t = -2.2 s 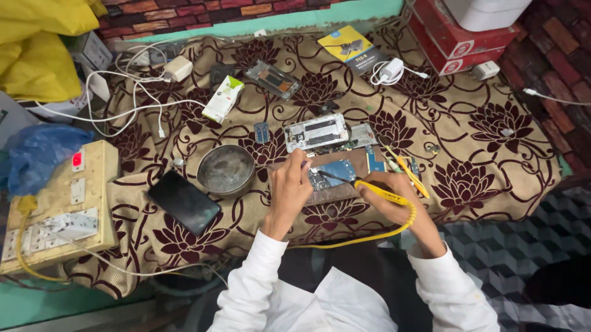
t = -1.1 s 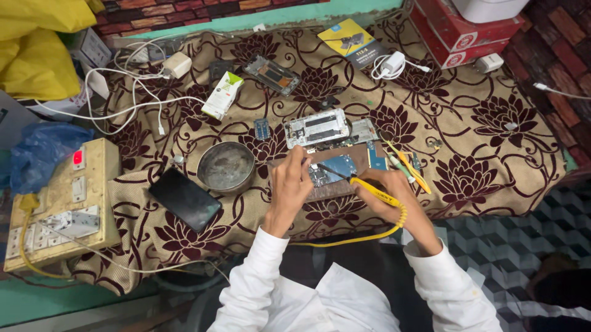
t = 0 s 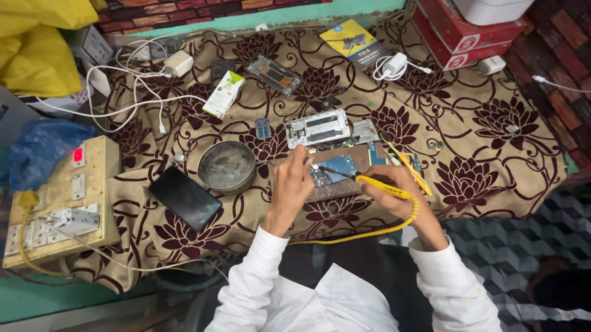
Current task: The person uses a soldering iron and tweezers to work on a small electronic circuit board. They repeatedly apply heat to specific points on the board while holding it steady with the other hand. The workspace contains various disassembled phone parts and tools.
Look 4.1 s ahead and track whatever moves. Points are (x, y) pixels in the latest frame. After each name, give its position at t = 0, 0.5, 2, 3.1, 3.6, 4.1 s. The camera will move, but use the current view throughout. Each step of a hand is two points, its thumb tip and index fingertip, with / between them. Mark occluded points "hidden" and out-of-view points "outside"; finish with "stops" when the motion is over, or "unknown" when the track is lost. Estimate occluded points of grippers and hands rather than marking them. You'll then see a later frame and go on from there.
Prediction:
left hand: (307, 161)/(304, 156) (307, 160)/(305, 154) (302, 158)/(299, 151) (306, 155)/(293, 140) (306, 158)/(302, 155) (307, 158)/(302, 153)

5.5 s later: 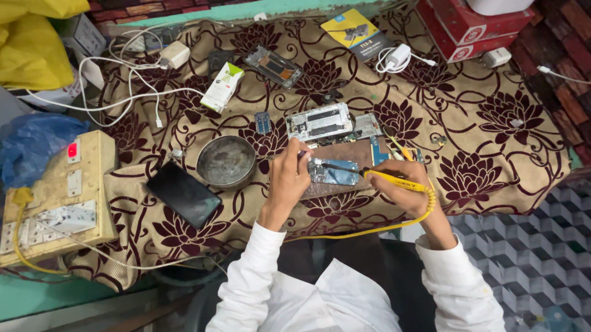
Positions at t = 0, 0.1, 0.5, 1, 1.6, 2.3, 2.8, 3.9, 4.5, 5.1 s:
right hand: (373, 180)/(371, 179) (374, 175)/(375, 179) (379, 165)/(376, 180) (371, 173)/(373, 178) (371, 173)/(372, 178) (369, 172)/(371, 180) (370, 174)/(375, 184) (377, 168)/(376, 180) (370, 180)/(367, 174) (371, 179)/(371, 174)

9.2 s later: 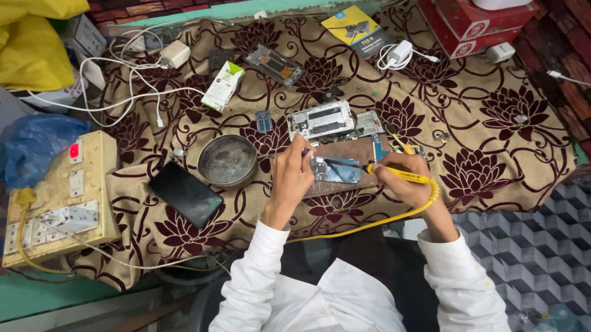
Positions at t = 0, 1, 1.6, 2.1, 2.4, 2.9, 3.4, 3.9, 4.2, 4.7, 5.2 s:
right hand: (377, 169)/(377, 176) (379, 173)/(378, 177) (381, 176)/(379, 174) (387, 176)/(383, 171) (385, 176)/(380, 172) (379, 171)/(379, 173) (377, 174)/(378, 178) (375, 173)/(377, 174) (377, 168)/(377, 180) (376, 175)/(374, 176) (378, 168)/(377, 178)

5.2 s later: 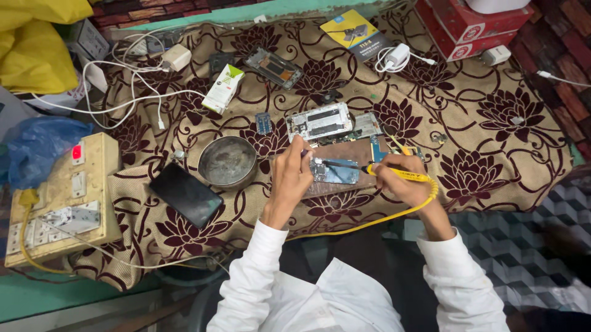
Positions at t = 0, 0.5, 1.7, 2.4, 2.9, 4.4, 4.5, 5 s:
right hand: (377, 169)/(376, 178) (372, 173)/(373, 178) (381, 170)/(379, 176) (371, 175)/(373, 181) (369, 180)/(370, 180) (370, 172)/(374, 175) stops

